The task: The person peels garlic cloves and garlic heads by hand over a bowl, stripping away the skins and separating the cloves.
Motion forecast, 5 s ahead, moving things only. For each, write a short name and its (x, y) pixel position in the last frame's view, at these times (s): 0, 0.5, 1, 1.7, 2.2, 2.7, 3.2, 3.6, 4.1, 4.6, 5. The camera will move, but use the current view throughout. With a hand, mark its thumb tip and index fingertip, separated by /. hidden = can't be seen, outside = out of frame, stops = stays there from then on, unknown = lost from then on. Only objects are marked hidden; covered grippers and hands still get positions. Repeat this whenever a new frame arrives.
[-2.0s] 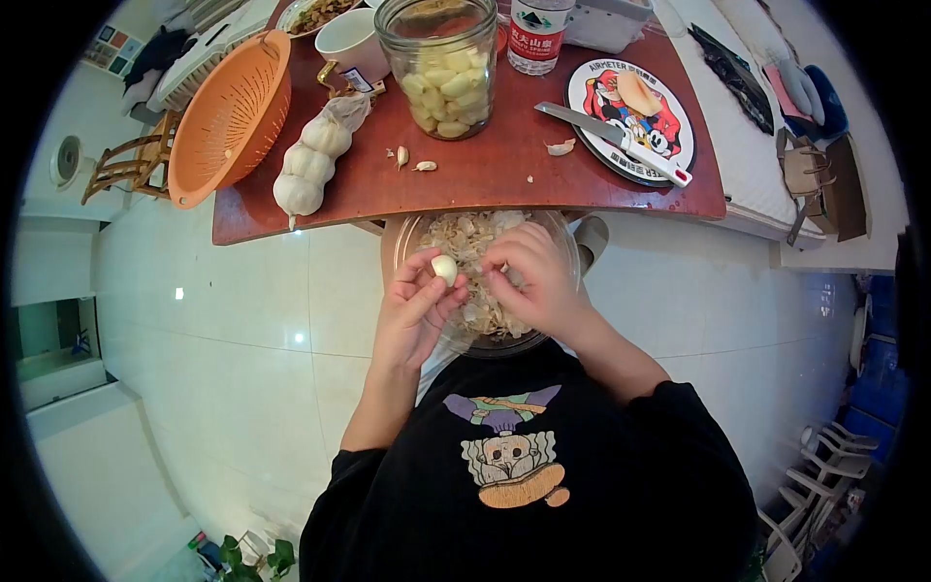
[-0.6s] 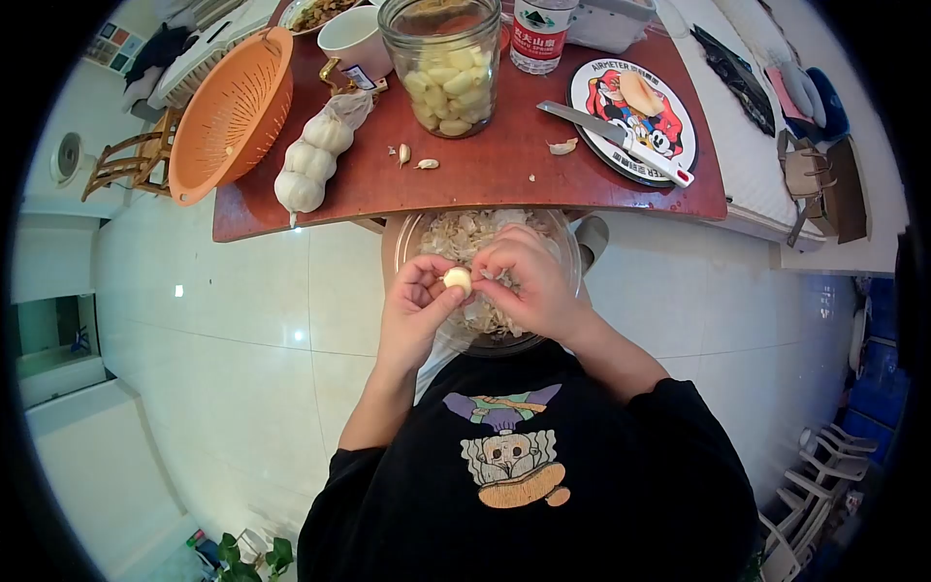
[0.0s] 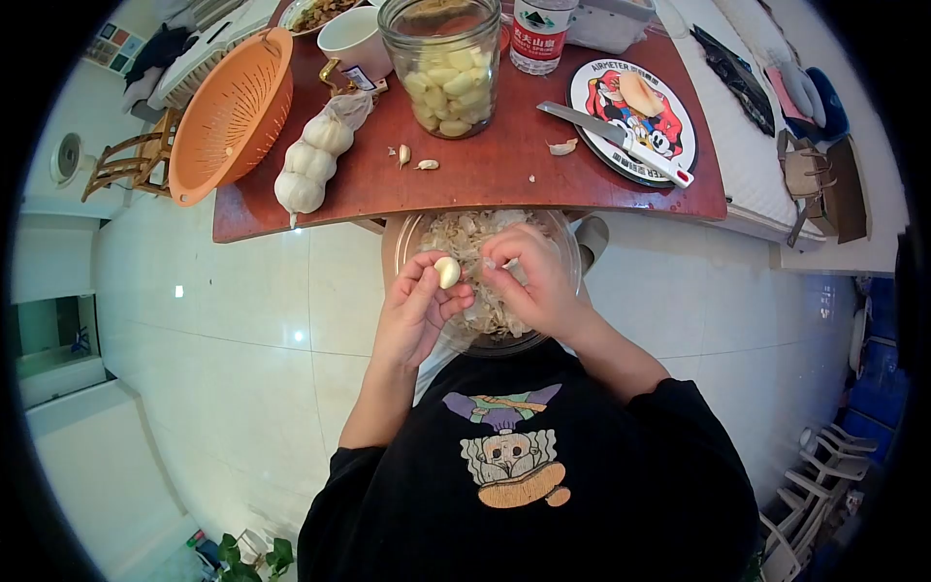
peeled garlic clove: (447, 271) (405, 212) (422, 12) hidden hidden hidden hidden hidden hidden hidden hidden
mesh bag of garlic: (317, 154) (317, 154) (317, 154) (317, 154) (317, 154) (316, 156) (420, 258) (443, 263) (466, 287) (462, 284) (451, 277)
garlic head: (329, 134) (329, 134) (329, 134) (329, 134) (329, 134) (327, 150) (431, 251) (460, 249) (486, 255) (489, 252) (478, 250)
left hand: (430, 268)/(445, 257) (419, 221)/(372, 190) outside (423, 212)/(409, 206) (351, 199)/(318, 186) (327, 179)/(291, 143) (434, 281)/(404, 232) (448, 287)/(424, 250) (475, 323)/(455, 268) (467, 298)/(467, 275) (444, 289)/(436, 269)
right hand: (489, 271)/(498, 263) (499, 275)/(503, 267) (506, 272)/(511, 264) (491, 275)/(504, 266) (481, 279)/(499, 272) (411, 237)/(397, 202) (448, 279)/(459, 259) (470, 282)/(482, 247) (487, 274)/(488, 227) (484, 279)/(482, 225) (502, 265)/(507, 239)

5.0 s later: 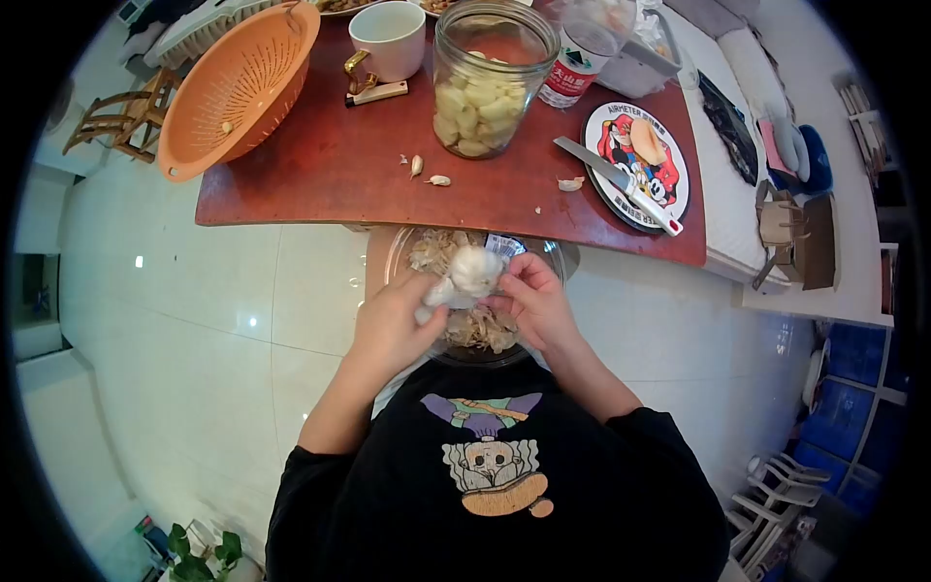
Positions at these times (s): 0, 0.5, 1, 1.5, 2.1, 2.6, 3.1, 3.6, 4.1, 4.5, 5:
mesh bag of garlic: (448, 295) (446, 327) (443, 317) (435, 334) (437, 312) (442, 308) (342, 253) (330, 149) (321, 147) stops
garlic head: (476, 271) (492, 308) (539, 279) (492, 318) (491, 309) (511, 291) (526, 293) (513, 278) (499, 284) (483, 295) (484, 290)
left hand: (443, 307)/(436, 286) (464, 337)/(460, 310) (434, 333)/(432, 307) (447, 345)/(446, 315) (445, 327)/(439, 294) (442, 330)/(437, 285) (338, 274)/(323, 232) (344, 161)/(335, 118) (352, 179)/(349, 177) (467, 292)/(478, 286) (469, 278)/(473, 293)
right hand: (500, 289)/(506, 264) (485, 325)/(482, 278) (529, 285)/(525, 260) (474, 326)/(471, 311) (473, 320)/(472, 304) (484, 302)/(490, 292) (504, 297)/(510, 282) (505, 300)/(505, 252) (494, 312)/(502, 260) (481, 318)/(497, 274) (477, 292)/(488, 276)

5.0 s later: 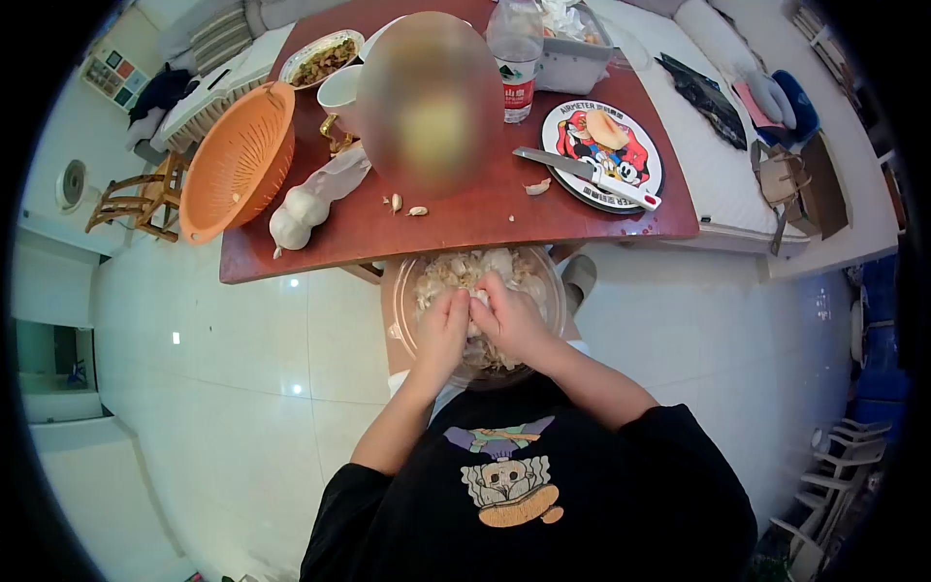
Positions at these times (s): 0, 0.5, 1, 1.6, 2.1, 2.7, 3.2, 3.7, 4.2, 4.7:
garlic head: (477, 303) (478, 314) (472, 315) (475, 326) (450, 309) (468, 317) (466, 322) (465, 333) (450, 313) (471, 337)
left hand: (460, 293)/(470, 309) (459, 290)/(479, 306) (478, 328)/(471, 309) (457, 297)/(475, 313) (418, 293)/(449, 293) (464, 321)/(461, 301) (436, 300)/(463, 309) (429, 304)/(450, 299) (459, 328)/(438, 294) (473, 355)/(456, 298)
right hand: (469, 304)/(479, 289) (493, 283)/(494, 287) (482, 325)/(479, 290) (475, 308)/(476, 303) (490, 291)/(494, 281) (469, 332)/(471, 291) (456, 331)/(472, 305) (479, 295)/(487, 293) (495, 290)/(494, 274) (479, 303)/(481, 297)

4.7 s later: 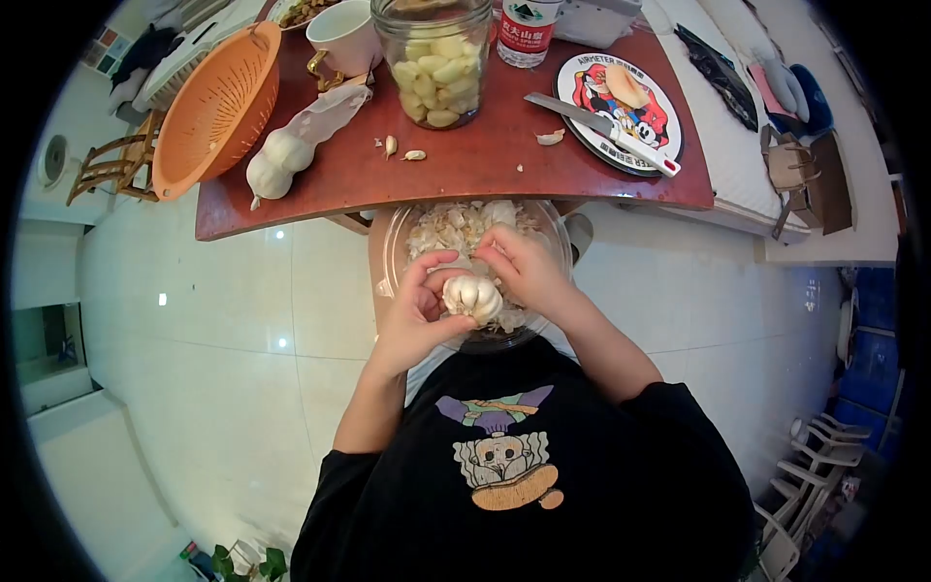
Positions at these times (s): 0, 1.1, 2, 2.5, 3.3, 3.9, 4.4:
garlic head: (471, 298) (441, 273) (462, 262) (437, 266) (456, 259) (445, 281) (450, 268)
unpeeled garlic clove: hidden (482, 266) (478, 154) stops
unpeeled garlic clove: hidden hidden hidden (492, 259) (514, 166) stops
unpeeled garlic clove: hidden hidden hidden hidden hidden (480, 267) (530, 152)
left hand: (474, 319)/(456, 254) (411, 246)/(443, 244) (456, 265)/(458, 248) (417, 245)/(443, 246) (453, 266)/(459, 245) (420, 252)/(455, 259) (441, 270)/(454, 246)
right hand: (480, 259)/(482, 253) (485, 270)/(481, 286) (464, 281)/(492, 268) (487, 275)/(480, 275) (477, 277)/(485, 235) (487, 253)/(480, 263) (541, 156)/(549, 144)

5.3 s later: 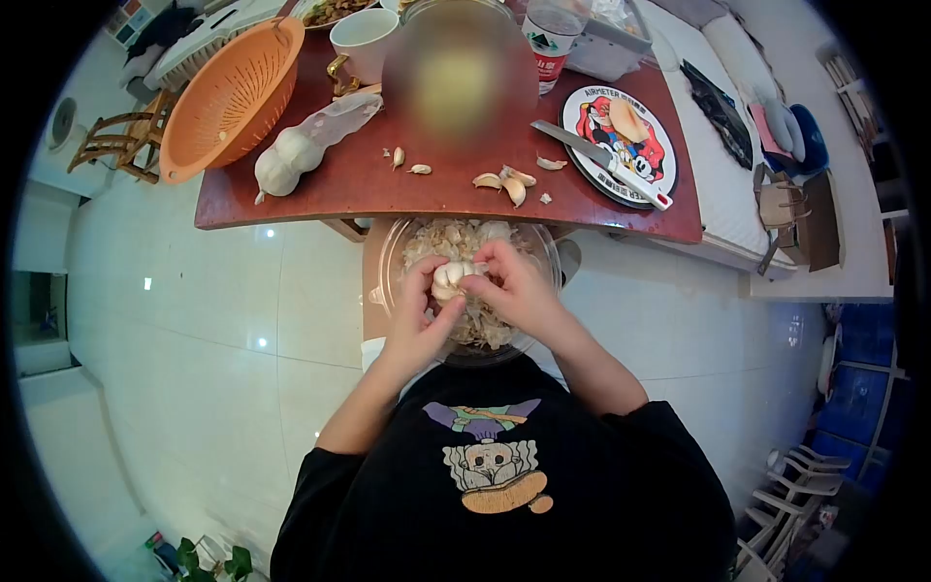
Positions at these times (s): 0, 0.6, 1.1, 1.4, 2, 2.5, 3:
garlic head: (454, 279) (429, 282) (439, 280) (449, 268) (453, 281) (437, 260) (442, 260)
unpeeled garlic clove: hidden (481, 279) (498, 187) stops
unpeeled garlic clove: hidden hidden hidden hidden (466, 275) (526, 203) (518, 184)
left hand: (460, 299)/(447, 262) (410, 270)/(438, 265) (427, 283)/(447, 256) (449, 292)/(443, 255) (451, 292)/(447, 261) (417, 261)/(438, 243) (438, 274)/(442, 241)
right hand: (469, 286)/(479, 267) (484, 286)/(481, 257) (504, 196)/(509, 174) (497, 222)/(507, 197) (469, 285)/(479, 270) (521, 212)/(531, 201) (508, 221)/(522, 196)

